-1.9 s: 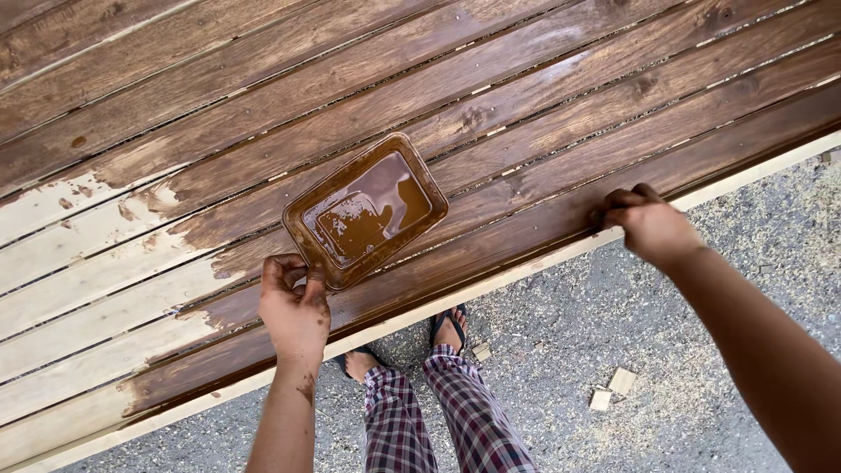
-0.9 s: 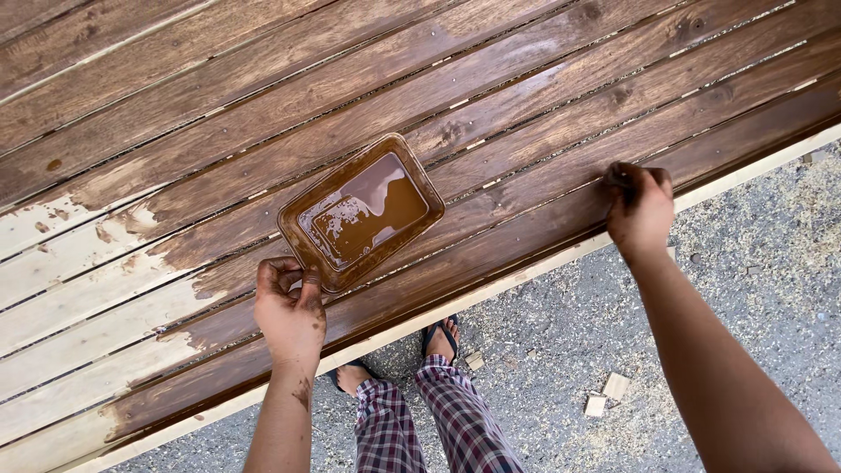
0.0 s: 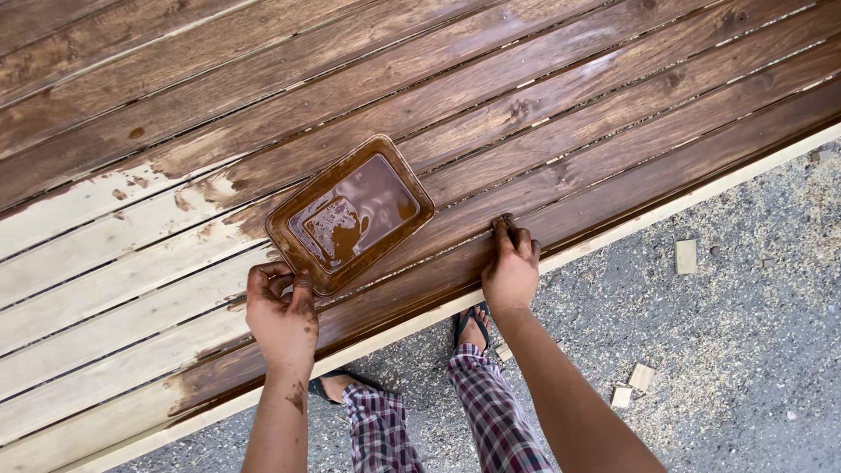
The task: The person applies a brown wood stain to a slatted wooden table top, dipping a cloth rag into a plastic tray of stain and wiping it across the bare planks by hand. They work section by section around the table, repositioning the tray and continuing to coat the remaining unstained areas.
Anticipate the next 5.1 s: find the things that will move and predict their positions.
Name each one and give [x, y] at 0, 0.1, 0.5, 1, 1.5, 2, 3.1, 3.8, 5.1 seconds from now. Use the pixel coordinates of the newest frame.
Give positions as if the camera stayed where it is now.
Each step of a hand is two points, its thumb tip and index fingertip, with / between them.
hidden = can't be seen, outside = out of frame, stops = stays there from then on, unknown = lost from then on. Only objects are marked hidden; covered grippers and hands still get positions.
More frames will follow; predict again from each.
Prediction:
plastic tray of brown stain: [351, 215] [323, 226] [184, 276] [57, 338] [47, 311] [32, 298] stops
stain-soaked cloth rag: [505, 229] [470, 244] [298, 320] [148, 391] [189, 313] [44, 287] [166, 346] [181, 324] [341, 291]
left hand: [305, 269]/[291, 270] [279, 283]/[266, 285] [149, 338]/[134, 339] [38, 397]/[27, 403] [57, 369]/[46, 373] [50, 374]/[24, 369] [74, 365]/[28, 367] [69, 366]/[30, 374] [88, 367]/[47, 376]
right hand: [500, 259]/[500, 219] [468, 275]/[466, 235] [296, 344]/[292, 308] [146, 393]/[140, 376] [199, 317]/[203, 307] [57, 301]/[27, 279] [181, 352]/[159, 337] [208, 334]/[176, 328] [337, 294]/[340, 286]

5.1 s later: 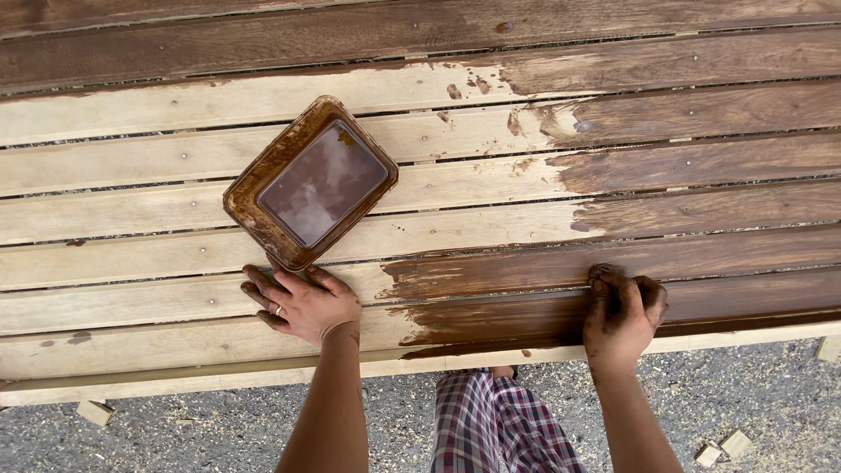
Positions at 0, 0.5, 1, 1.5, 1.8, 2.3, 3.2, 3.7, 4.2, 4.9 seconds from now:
stain-soaked cloth rag: [606, 282] [408, 272] [538, 252] [487, 247] [644, 222] [463, 214] [417, 179] [413, 241] [686, 231] [564, 235]
left hand: [312, 269]/[265, 264] [313, 268]/[265, 263] [314, 266]/[268, 259] [311, 262]/[267, 256] [313, 263]/[270, 254] [317, 266]/[271, 260] [330, 270]/[276, 251] [319, 266]/[275, 259] stops
right hand: [599, 284]/[607, 276] [430, 312]/[405, 278] [534, 258]/[529, 242] [515, 282]/[485, 251] [638, 221]/[648, 207] [486, 251]/[465, 217] [440, 203]/[407, 183] [437, 274]/[412, 231] [670, 221]/[679, 211] [580, 259]/[558, 233]

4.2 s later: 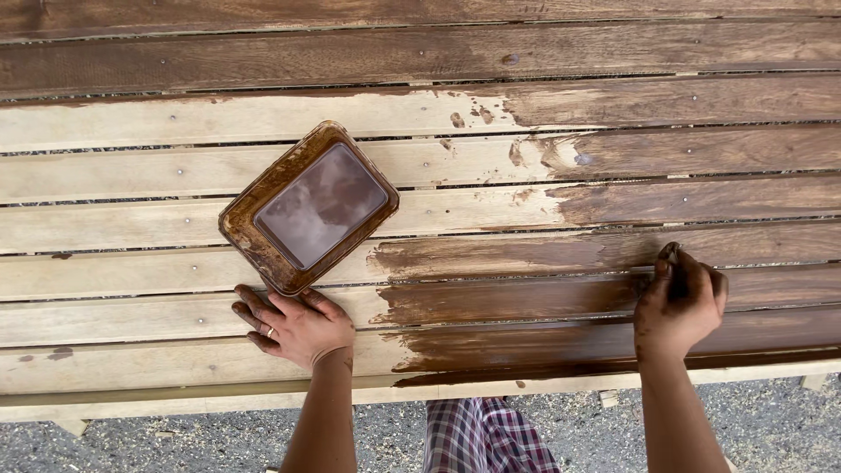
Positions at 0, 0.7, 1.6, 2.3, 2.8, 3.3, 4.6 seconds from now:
stain-soaked cloth rag: [671, 267] [553, 265] [589, 239] [606, 222] [395, 244] [399, 245] [640, 244]
left hand: [306, 291]/[262, 287] [304, 290]/[258, 284] [314, 289]/[264, 274] [316, 287]/[266, 268] [322, 288]/[268, 266] [321, 290]/[265, 270] [314, 297]/[265, 290]
right hand: [657, 256]/[666, 246] [568, 289]/[547, 263] [587, 243]/[575, 224] [604, 222]/[609, 210] [399, 262]/[395, 219] [407, 268]/[401, 228] [628, 242]/[653, 230]

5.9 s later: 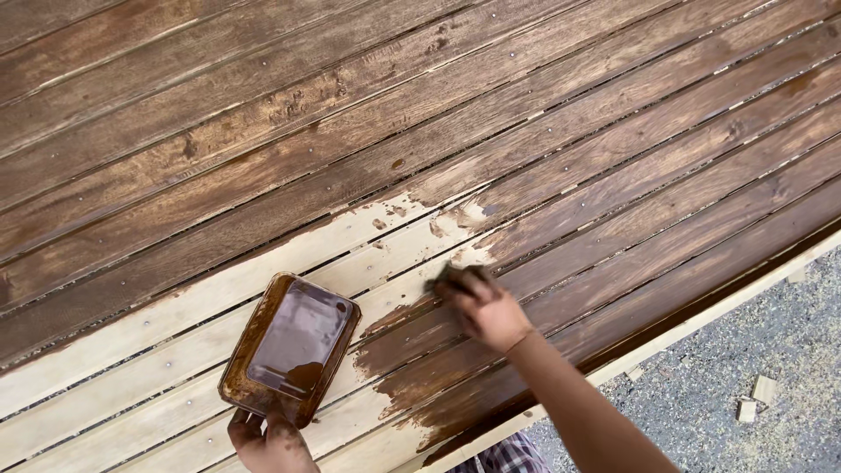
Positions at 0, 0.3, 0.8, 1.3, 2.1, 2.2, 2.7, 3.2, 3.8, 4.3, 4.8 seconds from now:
plastic tray of brown stain: [290, 349] [287, 313] [272, 209] [272, 187] [259, 138] stops
stain-soaked cloth rag: [448, 281] [580, 203] [364, 279] [305, 196] [307, 290] [381, 252] [382, 239] [289, 146] [460, 237] [389, 287] [378, 297]
left hand: [271, 396]/[254, 398] [267, 378]/[252, 368] [238, 267]/[227, 259] [249, 245]/[234, 228] [224, 312]/[202, 289] [259, 327]/[233, 308] [305, 327]/[270, 310] [314, 327]/[276, 311] [307, 320]/[269, 304] [297, 323]/[256, 304] [291, 323]/[253, 305]
right hand: [468, 310]/[440, 288] [561, 209]/[569, 197] [376, 303]/[360, 279] [322, 216]/[307, 194] [330, 309]/[307, 299] [398, 271]/[382, 258] [387, 263]/[378, 245] [307, 153]/[290, 142] [470, 251]/[458, 227] [423, 311]/[393, 291] [411, 320]/[383, 290]

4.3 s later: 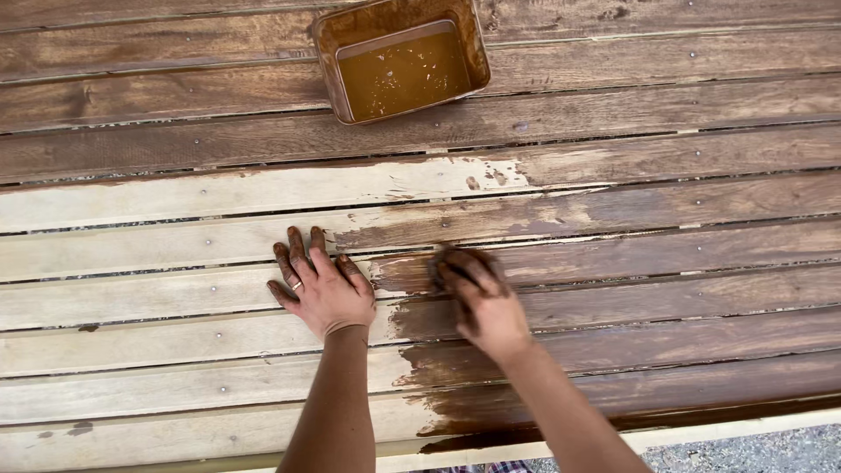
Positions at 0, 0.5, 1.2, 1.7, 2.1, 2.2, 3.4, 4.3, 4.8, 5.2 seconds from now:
stain-soaked cloth rag: [448, 269] [433, 276] [449, 266] [662, 245] [572, 248] [591, 245] [497, 218] [468, 207] [510, 210] [495, 204]
right hand: [473, 308]/[451, 275] [457, 313]/[442, 270] [460, 283]/[462, 253] [673, 249]/[673, 239] [599, 260]/[591, 243] [617, 260]/[603, 243] [485, 236]/[501, 208] [474, 238]/[463, 214] [512, 212]/[520, 192] [500, 217]/[499, 197]

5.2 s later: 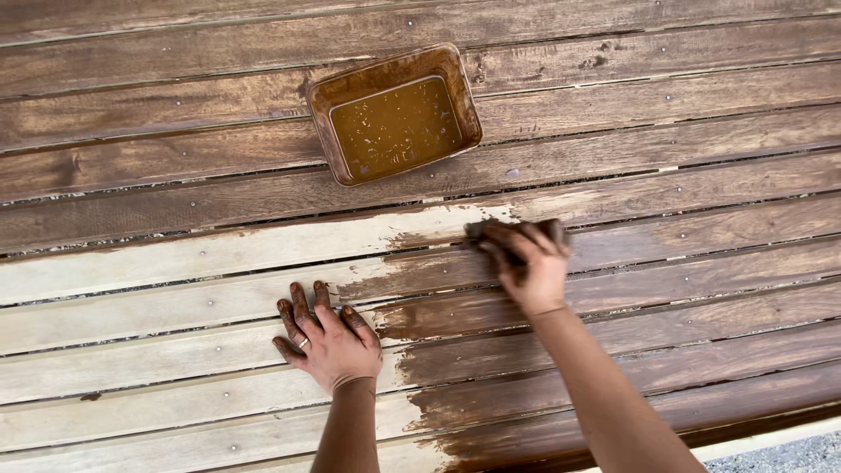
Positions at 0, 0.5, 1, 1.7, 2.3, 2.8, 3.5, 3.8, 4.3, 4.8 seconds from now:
stain-soaked cloth rag: [489, 236] [367, 281] [399, 273] [454, 166] [496, 248] [461, 229] [560, 216] [447, 209] [656, 219] [683, 207]
left hand: [347, 315]/[316, 285] [360, 320]/[326, 287] [334, 259]/[310, 228] [338, 244]/[313, 207] [321, 240]/[303, 208] [318, 240]/[302, 204] [318, 243]/[299, 211] [315, 243]/[296, 212] stops
right hand: [495, 248]/[492, 230] [398, 291]/[382, 276] [420, 296]/[413, 268] [461, 174]/[464, 158] [494, 258]/[498, 236] [462, 246]/[464, 217] [546, 213]/[564, 204] [444, 217]/[456, 193] [642, 215]/[655, 214] [664, 208]/[676, 210]

